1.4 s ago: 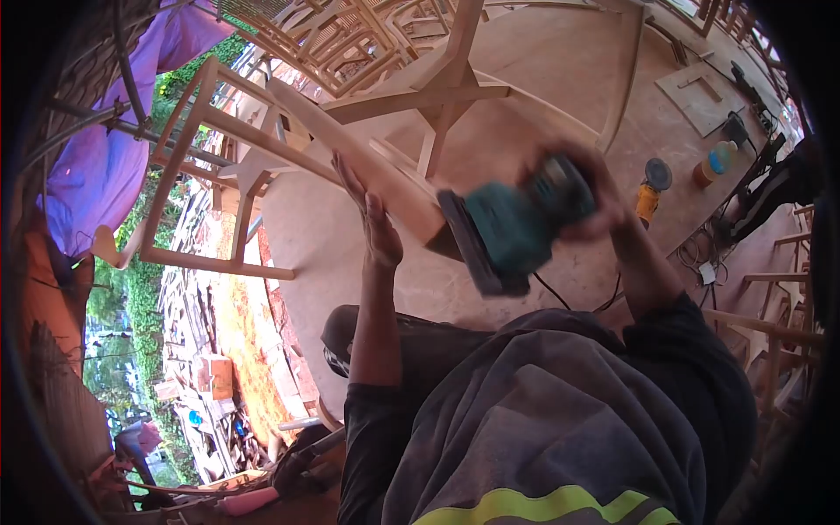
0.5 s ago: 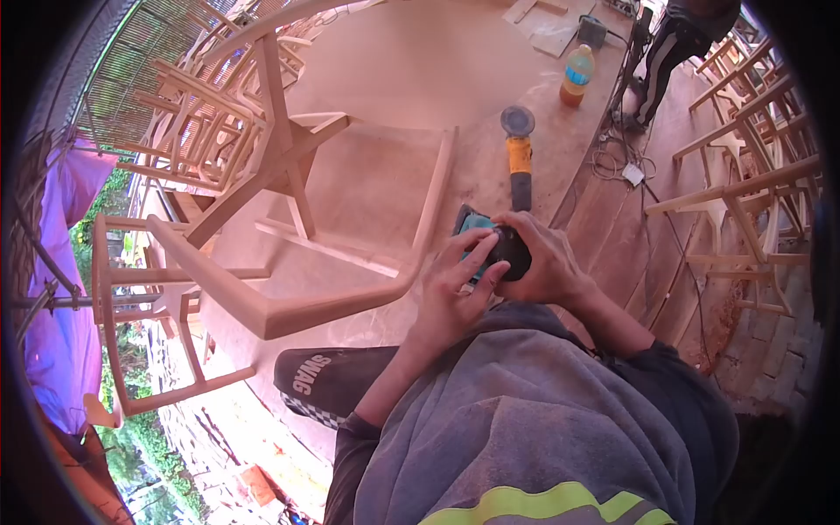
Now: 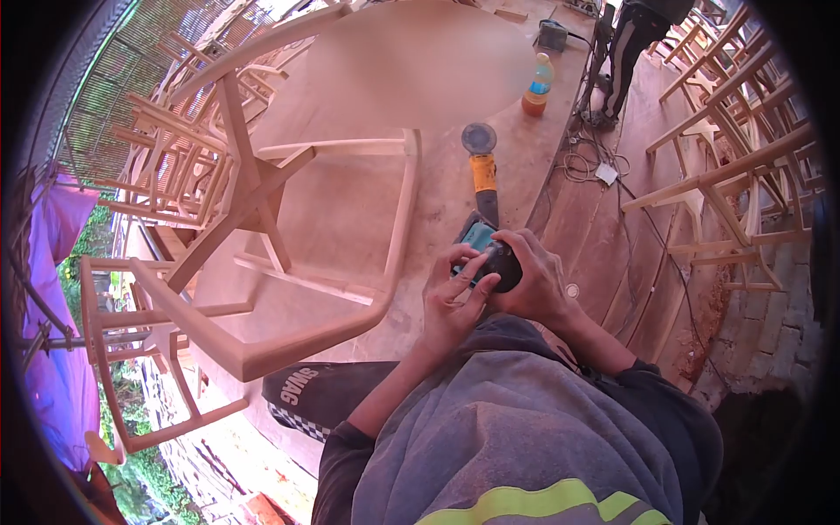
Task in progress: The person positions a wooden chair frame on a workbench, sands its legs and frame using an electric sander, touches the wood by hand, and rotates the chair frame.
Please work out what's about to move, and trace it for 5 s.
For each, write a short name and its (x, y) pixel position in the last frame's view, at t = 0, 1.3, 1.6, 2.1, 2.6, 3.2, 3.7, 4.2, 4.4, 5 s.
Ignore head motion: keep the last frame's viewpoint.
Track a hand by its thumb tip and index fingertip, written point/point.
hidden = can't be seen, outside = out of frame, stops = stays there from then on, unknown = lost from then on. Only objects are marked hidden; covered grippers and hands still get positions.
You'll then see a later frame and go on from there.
wooden chair frame: (252, 190) (254, 185) (247, 202) (251, 189) (249, 194) (258, 189) (268, 195) (258, 200) (269, 192) (270, 219)
teal electric sander: (488, 256) (514, 141) (517, 143) (516, 139) (512, 133) (520, 146) stops
left hand: (496, 282)/(486, 254) (231, 363)/(204, 352) (242, 360)/(224, 340) (231, 362)/(232, 346) (249, 358)/(231, 350) (338, 327)/(333, 331) (306, 371)/(302, 378) (260, 405)/(248, 404) (219, 414)/(209, 409) (99, 396)/(105, 387)
right hand: (488, 283)/(501, 233) (509, 129)/(528, 115) (514, 130)/(528, 113) (518, 135)/(530, 111) (511, 126)/(527, 104) (461, 207)/(460, 171) (425, 272)/(400, 260) (435, 289)/(417, 278) (463, 304)/(450, 293) (457, 423)/(432, 405)

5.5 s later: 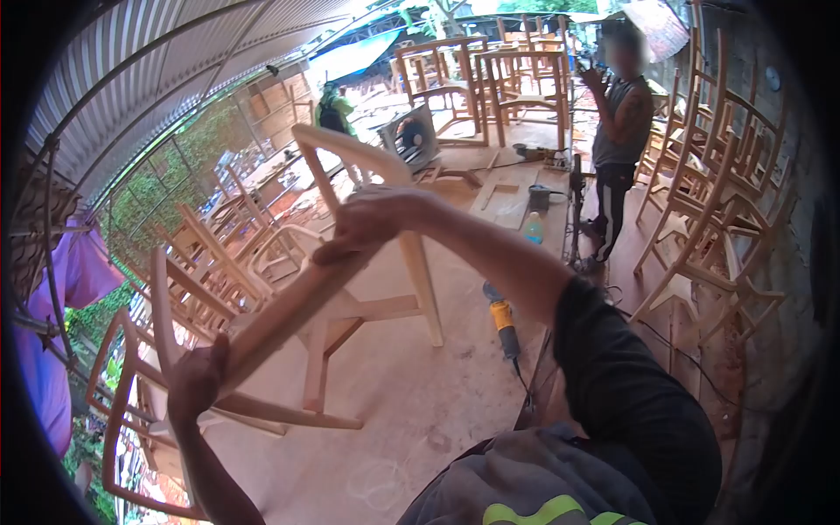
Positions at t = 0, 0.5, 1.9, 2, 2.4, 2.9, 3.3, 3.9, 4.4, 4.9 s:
wooden chair frame: (328, 319) (323, 306) (324, 310) (320, 312) (300, 321) (309, 312) (315, 311) (311, 308) (298, 325) (295, 385)
left hand: (212, 336)/(218, 353) (199, 305)/(200, 301) (200, 298)/(197, 299) (198, 296)/(193, 298) (202, 293)/(197, 309) (207, 300)/(204, 297) (199, 295)/(197, 294) (203, 301)/(204, 294) (233, 377)/(246, 363) (279, 442)/(289, 425)
right hand: (319, 264)/(363, 252) (301, 209)/(318, 206) (315, 202)/(322, 205) (311, 202)/(320, 206) (313, 199)/(321, 204) (312, 201)/(318, 199) (313, 199)/(321, 202) (322, 191)/(324, 193) (312, 195)/(317, 198) (362, 213)/(364, 210)

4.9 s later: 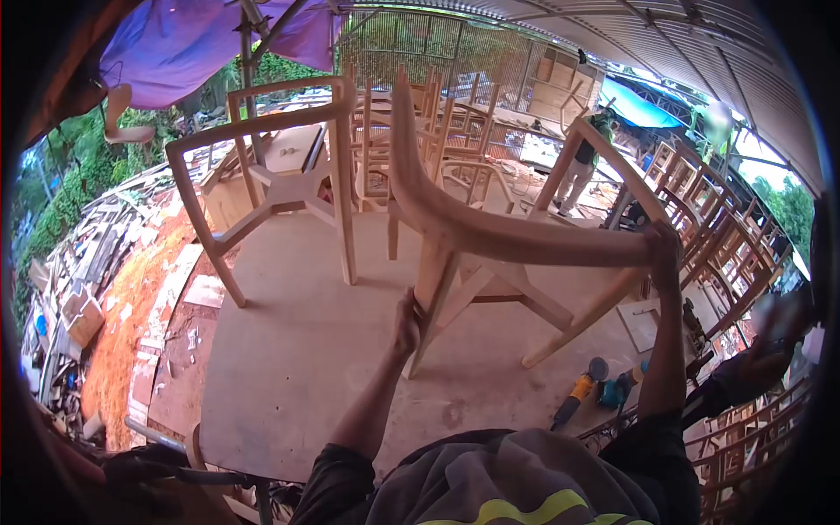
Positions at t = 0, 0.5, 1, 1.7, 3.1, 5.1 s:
wooden chair frame: (486, 273) (505, 287) (550, 318) (485, 317) (555, 253) (509, 295)
left hand: (401, 291)/(422, 289) (331, 165)/(345, 144) (427, 76)/(432, 51) (420, 176)/(439, 199) (379, 152)/(366, 132) unknown
right hand: (648, 235)/(648, 235) (689, 355)/(685, 353) (630, 439)/(635, 426) (680, 241)/(667, 244) (696, 374)/(690, 340) unknown

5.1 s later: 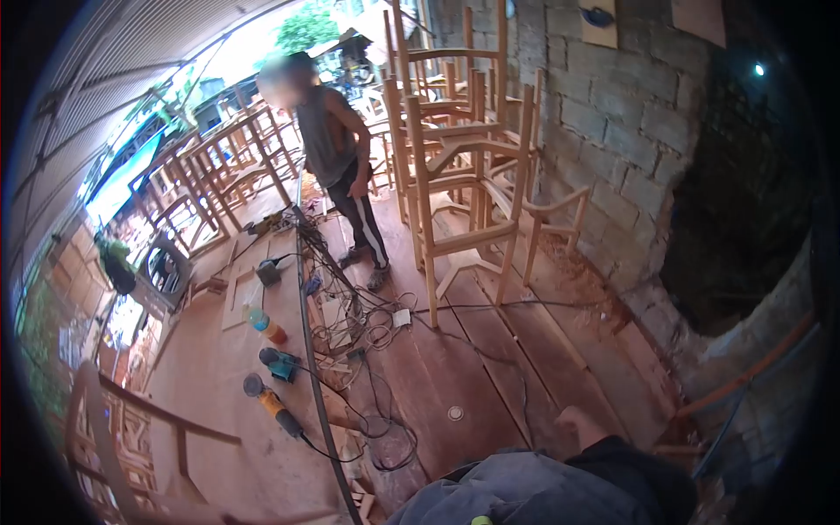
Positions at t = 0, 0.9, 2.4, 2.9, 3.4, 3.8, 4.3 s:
wooden chair frame: (177, 496) (177, 496) (178, 520) outside outside outside outside

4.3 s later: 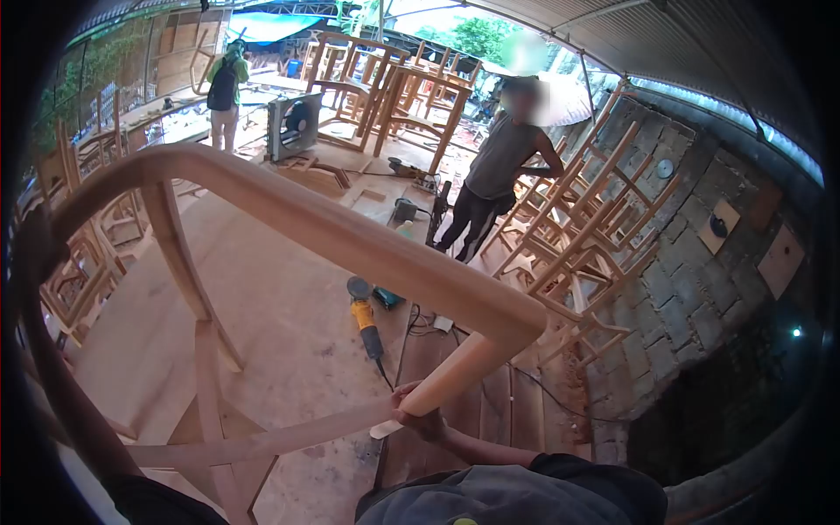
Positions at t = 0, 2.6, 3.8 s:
wooden chair frame: (214, 453) outside (647, 232)
right hand: (396, 414)/(400, 396) (645, 449)/(629, 431) (615, 404)/(614, 401)

